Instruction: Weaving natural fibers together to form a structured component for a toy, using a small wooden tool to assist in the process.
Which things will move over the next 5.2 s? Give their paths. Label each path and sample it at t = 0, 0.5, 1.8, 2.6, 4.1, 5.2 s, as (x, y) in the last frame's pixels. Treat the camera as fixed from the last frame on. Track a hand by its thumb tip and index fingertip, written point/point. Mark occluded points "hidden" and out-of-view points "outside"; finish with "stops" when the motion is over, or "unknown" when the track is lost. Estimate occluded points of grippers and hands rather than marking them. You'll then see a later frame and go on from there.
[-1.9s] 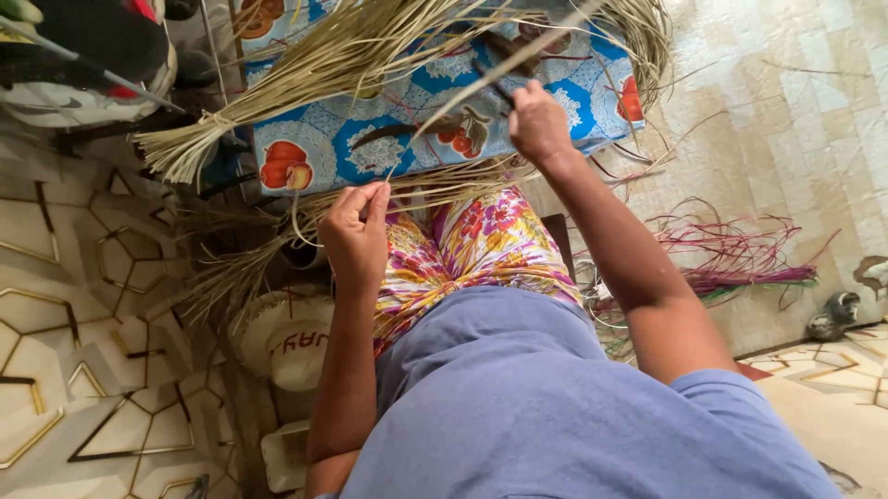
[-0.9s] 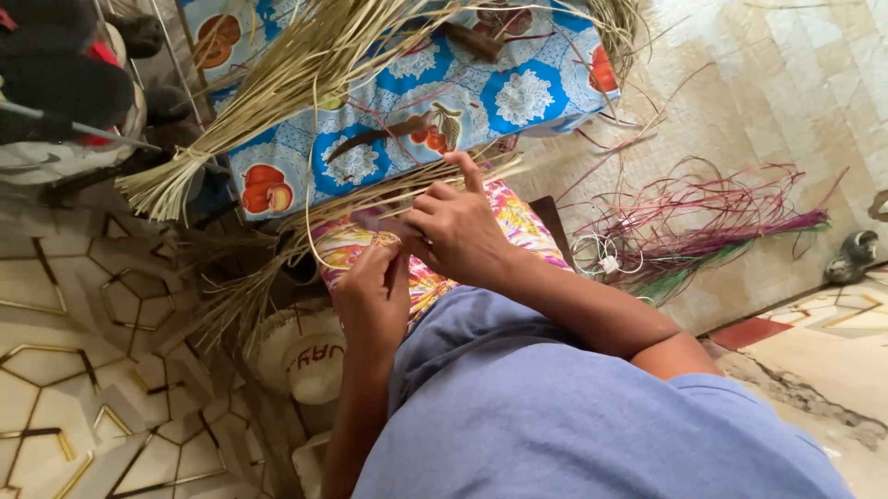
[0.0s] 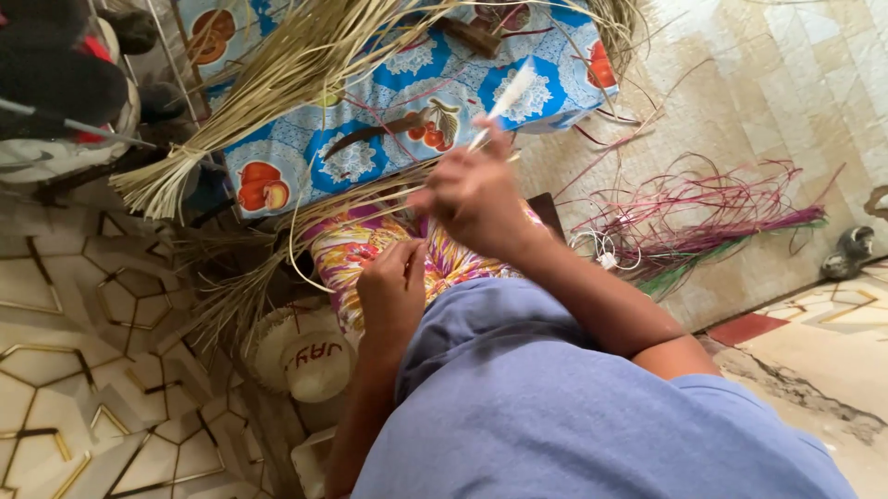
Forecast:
flat dark wooden tool: (458, 187) (412, 223) (498, 237) (517, 151) (465, 88) (398, 238)
pale dried fiber strip: (382, 202) (417, 254) (385, 207) (434, 247) (431, 249) (348, 279)
left hand: (424, 247)/(427, 249) (429, 262)/(438, 267) (367, 294)/(381, 304) (414, 308)/(430, 318) (401, 314)/(406, 329) (342, 316)/(338, 299)
right hand: (404, 195)/(436, 203) (394, 231)/(427, 232) (453, 282)/(421, 237) (455, 147)/(465, 111) (441, 84)/(466, 131) (379, 232)/(359, 241)

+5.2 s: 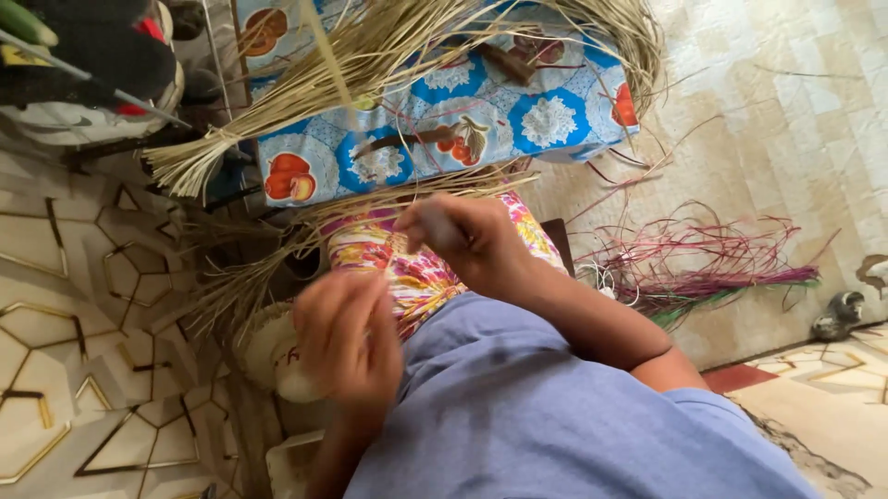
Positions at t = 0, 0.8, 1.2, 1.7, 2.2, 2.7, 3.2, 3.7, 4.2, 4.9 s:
flat dark wooden tool: (441, 229) (842, 78) (517, 296) (516, 266) (485, 243) (562, 128) (507, 268) (499, 309) (656, 114) (469, 209)
pale dried fiber strip: (391, 261) (699, 83) (450, 279) (454, 260) (453, 243) (492, 236) (483, 230) (469, 267) (528, 219) (460, 260)
left hand: (383, 294)/(381, 278) (265, 280)/(267, 284) (422, 262)/(427, 265) (471, 275)/(468, 277) (474, 272)/(469, 277) (463, 303)/(456, 320) (419, 279)/(431, 293) (470, 292)/(476, 292) (431, 332)/(432, 344) (457, 281)/(454, 298)
right hand: (425, 221)/(404, 228) (850, 65)/(875, 36) (494, 306)/(472, 318) (480, 274)/(462, 261) (457, 250)/(486, 266) (541, 130)/(550, 171) (475, 257)/(464, 236) (459, 301)/(470, 284) (617, 103)/(598, 136) (451, 211)/(465, 234)

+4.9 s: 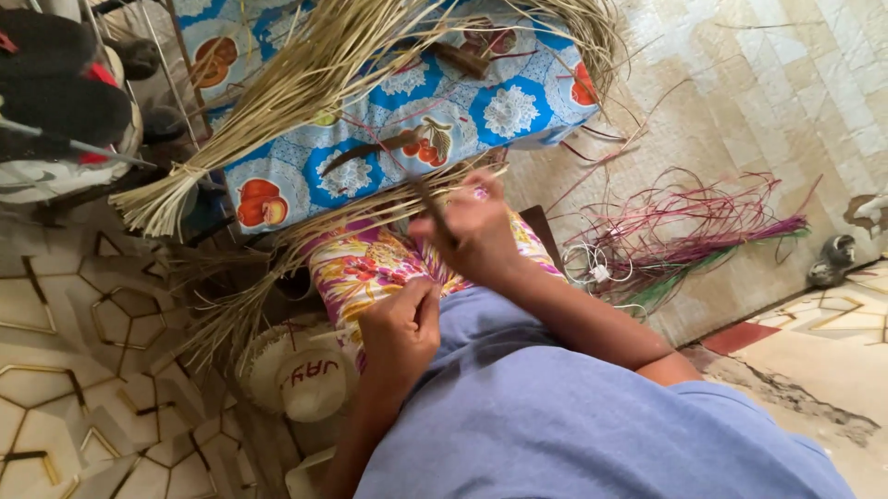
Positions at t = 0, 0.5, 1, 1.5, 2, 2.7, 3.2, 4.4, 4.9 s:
flat dark wooden tool: (434, 215) (530, 114) (426, 222) (536, 107) (497, 339) (581, 171) (493, 204) (483, 155) (418, 221)
pale dried fiber strip: (433, 266) (316, 292) (424, 262) (440, 301) (400, 305) (466, 293) (437, 281) (398, 247) (428, 254)
left hand: (433, 287)/(432, 305) (301, 314)/(305, 304) (440, 272)/(433, 276) (411, 359)/(411, 375) (411, 306)/(420, 304) (452, 338)/(444, 361) (421, 307)/(422, 315) (365, 293)/(358, 273) (436, 269)/(431, 276)
right hand: (415, 219)/(435, 240) (506, 130)/(523, 162) (409, 232)/(444, 252) (512, 126)/(541, 153) (440, 342)/(408, 311) (552, 162)/(561, 171) (467, 211)/(490, 227) (463, 165)/(501, 187) (402, 228)/(436, 241)

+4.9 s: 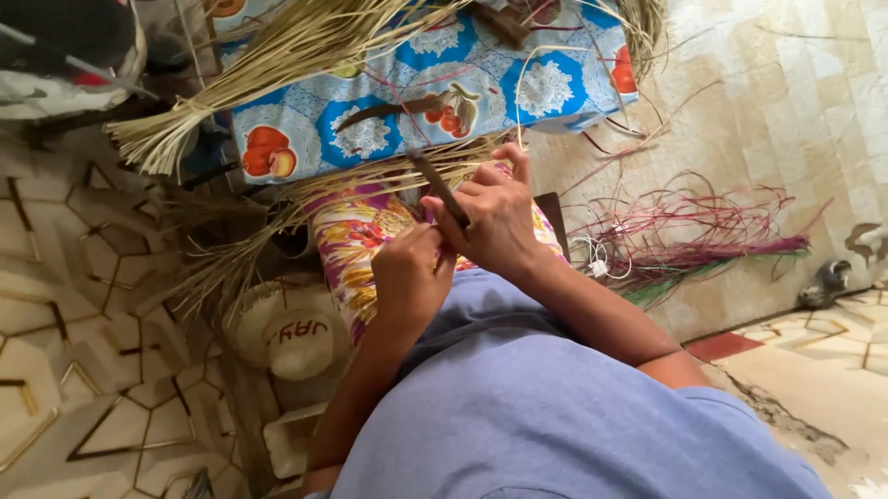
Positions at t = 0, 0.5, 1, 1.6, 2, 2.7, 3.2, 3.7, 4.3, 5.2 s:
flat dark wooden tool: (443, 193) (536, 98) (522, 260) (631, 153) (711, 84) (469, 181) (506, 120) (446, 177) (604, 173) (622, 142)
pale dried fiber strip: (447, 229) (469, 246) (456, 197) (493, 256) (485, 259) (462, 253) (419, 200) (440, 217) (462, 252) (470, 267)
left hand: (451, 245)/(445, 252) (438, 309)/(422, 327) (416, 261)/(424, 271) (482, 291)/(478, 308) (418, 334)/(414, 351) (462, 281)/(457, 298) (366, 249)/(357, 228) (449, 231)/(448, 237) (404, 279)/(406, 286) (439, 321)/(434, 334)
right hand: (426, 198)/(458, 216) (514, 98)/(539, 141) (478, 200)/(500, 174) (540, 172)/(545, 181) (672, 69)/(643, 95) (447, 182)/(473, 205) (484, 129)/(500, 166) (436, 181)/(459, 211) (540, 173)/(531, 203) (572, 126)/(569, 156)

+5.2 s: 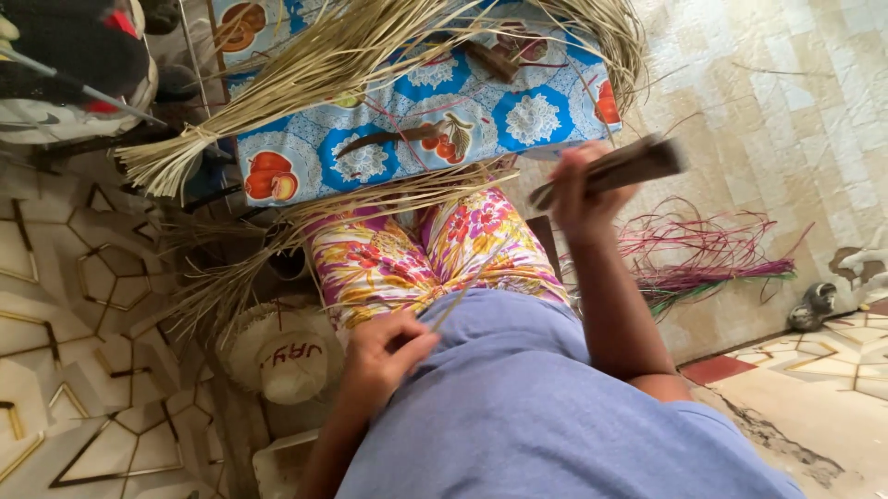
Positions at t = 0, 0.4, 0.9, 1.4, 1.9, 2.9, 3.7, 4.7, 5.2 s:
flat dark wooden tool: (610, 169) (471, 221) (475, 175) (599, 209) (509, 298) (464, 251) (478, 114) stops
pale dried fiber strip: (469, 284) (443, 280) (454, 253) (419, 233) (463, 325) (424, 264) (384, 241) (397, 262) (343, 226)
left hand: (439, 336)/(433, 349) (432, 296)/(426, 308) (437, 294)/(438, 307) (394, 307)/(392, 324) (457, 314)/(461, 315) (419, 266)/(408, 268) (396, 252)/(396, 254) (399, 243)/(405, 261) (334, 212)/(340, 217)
right hand: (565, 154)/(562, 181) (431, 244)/(441, 254) (455, 177)/(471, 204) (603, 207)/(543, 226) (462, 298)/(469, 288) (433, 259)/(431, 284) (394, 227)/(400, 240) (429, 288)/(445, 294) (524, 231)/(516, 197)

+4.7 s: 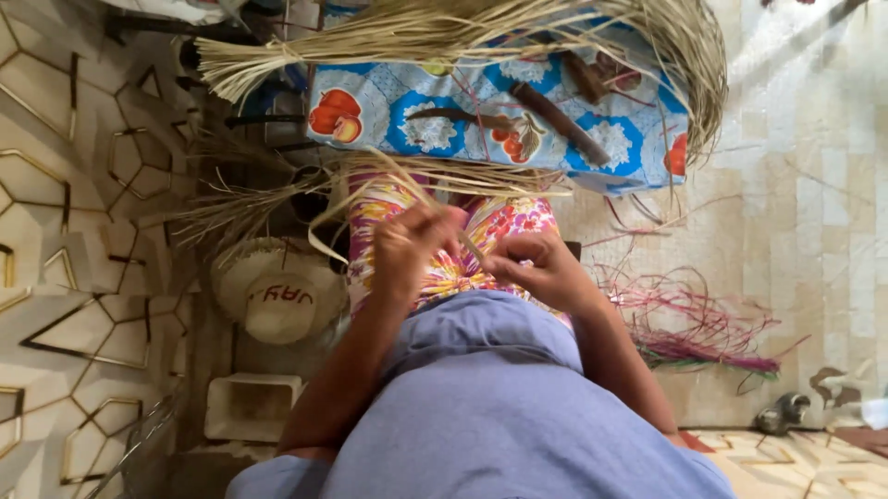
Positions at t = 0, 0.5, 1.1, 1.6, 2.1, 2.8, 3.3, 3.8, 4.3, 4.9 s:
pale dried fiber strip: (458, 233) (412, 182) (450, 201) (451, 206) (401, 194) (430, 191) (433, 178) hidden hidden hidden
pale dried fiber strip: hidden hidden hidden hidden hidden hidden hidden (508, 48) (536, 29) (631, 60)
left hand: (470, 215)/(467, 234) (411, 166)/(412, 172) (423, 160)/(425, 168) (395, 146)/(400, 163) (219, 151)/(222, 154) (227, 162)/(233, 164) (337, 185)/(316, 165) (338, 203)/(342, 196) (341, 211)/(344, 204) (380, 210)/(386, 204)
right hand: (480, 268)/(490, 279) (584, 245)/(587, 210) (505, 253)/(501, 268) (517, 261)/(514, 273) (644, 246)/(640, 250) (641, 209)/(635, 223) (549, 107)/(547, 110) (528, 35)/(524, 22) (551, 5)/(550, 7) (708, 40)/(687, 44)

